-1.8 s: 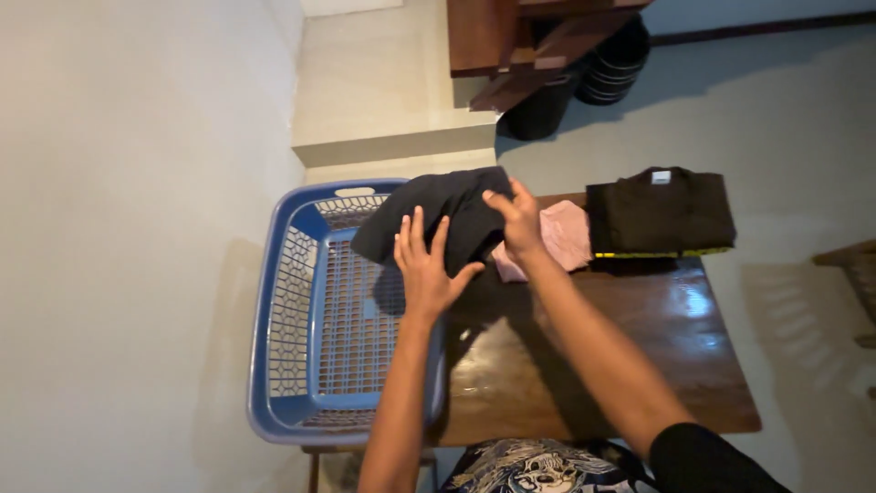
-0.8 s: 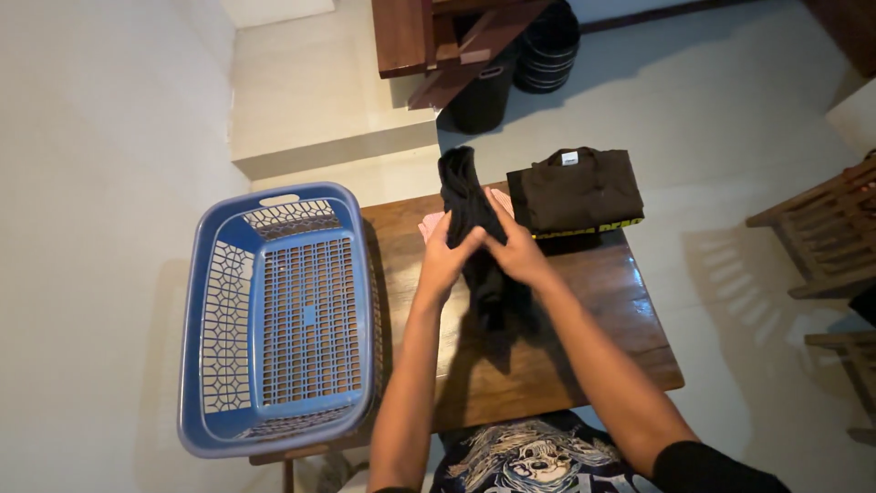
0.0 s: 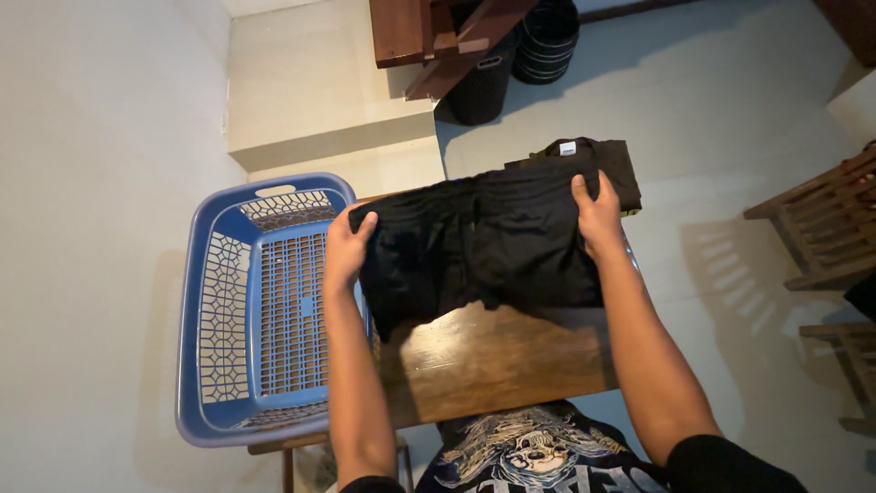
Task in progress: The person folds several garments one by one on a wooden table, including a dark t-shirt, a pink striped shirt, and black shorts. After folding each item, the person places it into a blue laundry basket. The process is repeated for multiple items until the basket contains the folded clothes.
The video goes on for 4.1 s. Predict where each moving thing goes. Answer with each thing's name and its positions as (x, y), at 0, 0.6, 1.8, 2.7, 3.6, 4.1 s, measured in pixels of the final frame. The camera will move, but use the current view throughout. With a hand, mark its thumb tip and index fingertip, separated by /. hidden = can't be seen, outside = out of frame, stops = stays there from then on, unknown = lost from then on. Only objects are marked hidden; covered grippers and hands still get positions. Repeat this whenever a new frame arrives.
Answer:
black shorts: (479, 249) (495, 281) (478, 271) (464, 247) (484, 275) (479, 282)
left hand: (377, 212)/(376, 204) (388, 266)/(392, 256) (491, 239)/(497, 196) (457, 243)/(439, 193) (473, 298)/(470, 271) (478, 338)/(465, 297)
right hand: (573, 170)/(573, 174) (607, 188)/(588, 192) (477, 220)/(477, 203) (477, 226)/(471, 203) (540, 249)/(548, 241) (516, 248)/(526, 242)

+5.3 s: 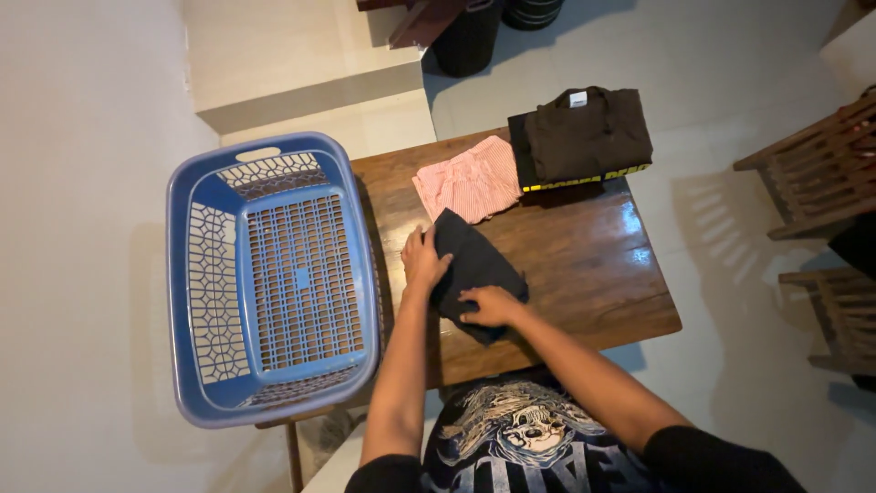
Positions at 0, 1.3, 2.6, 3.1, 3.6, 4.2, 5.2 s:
black shorts: (475, 267) (469, 282) (463, 186) (443, 204) (442, 211) (419, 165) (285, 219)
pink striped garment: (468, 181) (468, 181) (468, 181) (468, 181) (446, 112) hidden hidden
left hand: (451, 257)/(433, 226) (442, 281)/(405, 266) (448, 211)/(412, 205) (417, 227)/(399, 225) (421, 223)/(408, 216) (395, 167)/(384, 160) (257, 235)/(242, 231)
right hand: (461, 318)/(458, 301) (487, 255)/(488, 245) (496, 186)/(505, 151) (482, 212)/(487, 178) (464, 210)/(496, 192) (457, 183)/(448, 186) (319, 222)/(325, 194)

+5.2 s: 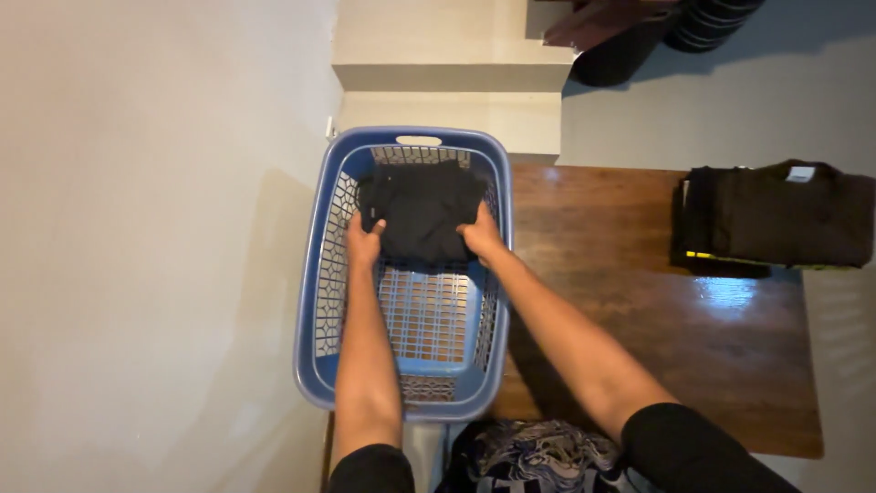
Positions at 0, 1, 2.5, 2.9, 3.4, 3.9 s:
dark brown t-shirt: (794, 215) (794, 215) (778, 212) (781, 215) (786, 215) (653, 209)
left hand: (384, 218)/(370, 209) (428, 240)/(417, 220) (718, 223)/(670, 204) (743, 219)/(708, 210) (730, 202)/(697, 196) (577, 185)/(569, 183)
right hand: (456, 227)/(467, 199) (444, 265)/(446, 224) (784, 229)/(820, 213) (786, 226)/(802, 228) (793, 230)/(810, 229) (676, 224)/(686, 207)

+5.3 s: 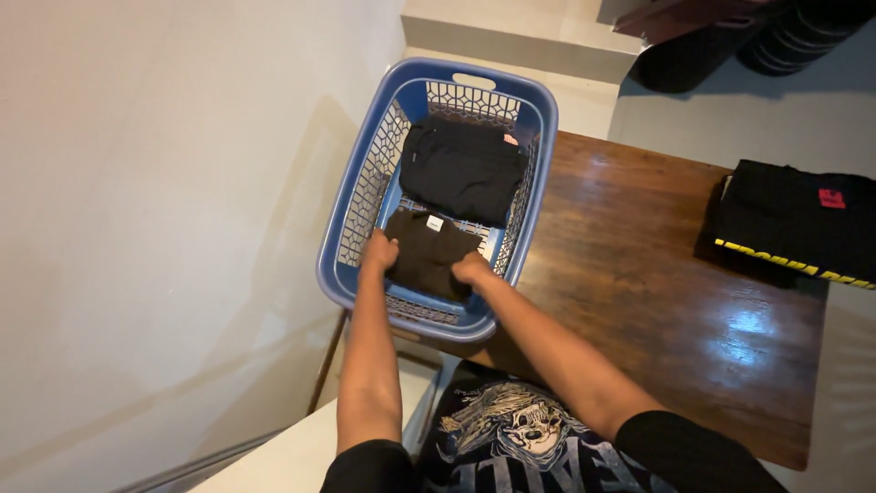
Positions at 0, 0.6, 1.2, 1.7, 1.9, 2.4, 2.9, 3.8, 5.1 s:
black t-shirt with yellow lettering: (801, 222) (801, 222) (801, 222) (801, 222) (855, 219) (842, 218) outside (853, 224) outside
left hand: (396, 238)/(382, 232) (431, 264)/(413, 231) (597, 202)/(579, 171) (735, 256)/(736, 222) (731, 246)/(709, 203) (732, 230)/(691, 207) (756, 213)/(710, 204) (749, 230)/(704, 216) (775, 218)/(735, 195)
right hand: (455, 267)/(468, 259) (444, 285)/(450, 248) (606, 202)/(625, 181) (785, 257)/(827, 245) (804, 248)/(848, 241) (800, 241)/(815, 244) (829, 239)/(820, 244) (809, 253)/(805, 252) (851, 251)/(854, 249)

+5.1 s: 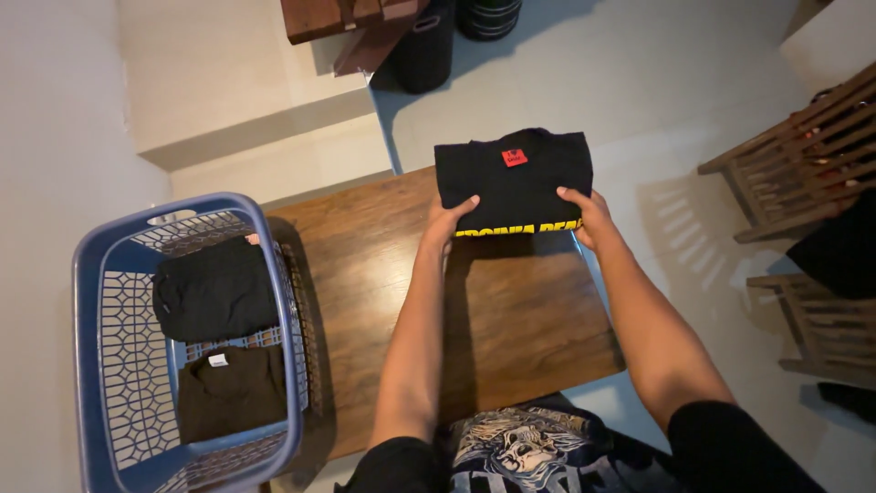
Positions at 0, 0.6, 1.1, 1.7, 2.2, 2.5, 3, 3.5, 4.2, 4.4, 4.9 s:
black t-shirt with yellow lettering: (515, 183) (404, 211) (240, 312) (223, 391) (238, 385) (240, 388) (223, 405) (232, 395) (214, 402) stops
left hand: (486, 196)/(461, 185) (370, 220)/(350, 212) (189, 316)/(179, 305) (172, 408)/(163, 400) (193, 381)/(184, 381) (183, 390)/(169, 391) (174, 400)/(141, 392) (232, 361)/(196, 352) (275, 292)/(257, 273) (359, 251)/(354, 231) (495, 240)/(486, 221)
right hand: (552, 189)/(560, 183) (456, 209)/(458, 195) (301, 287)/(308, 264) (268, 368)/(283, 339) (261, 377)/(292, 347) (272, 360)/(295, 333) (257, 367)/(259, 315) (243, 425)/(247, 364) (310, 297)/(304, 276) (394, 244)/(398, 227) (513, 224)/(526, 208)

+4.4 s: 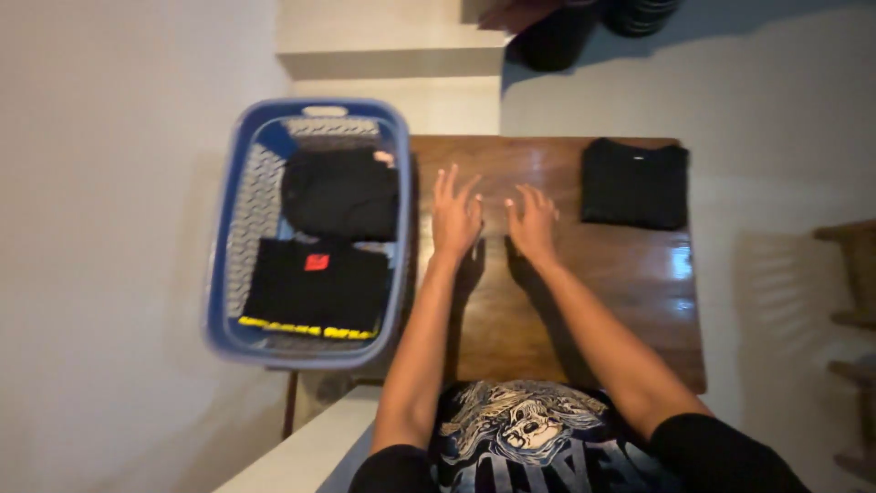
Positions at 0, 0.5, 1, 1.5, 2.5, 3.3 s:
plain black top: (635, 185) (635, 185) (635, 185) (632, 202) (406, 201) (308, 295)
left hand: (478, 197)/(479, 176) (593, 232)/(589, 211) (586, 208)/(568, 201) (599, 212)/(578, 204) (371, 193)/(363, 185) (283, 276)/(258, 267)
right hand: (508, 202)/(516, 187) (620, 221)/(636, 210) (648, 212)/(671, 206) (641, 217)/(648, 218) (443, 195)/(451, 177) (357, 291)/(377, 241)

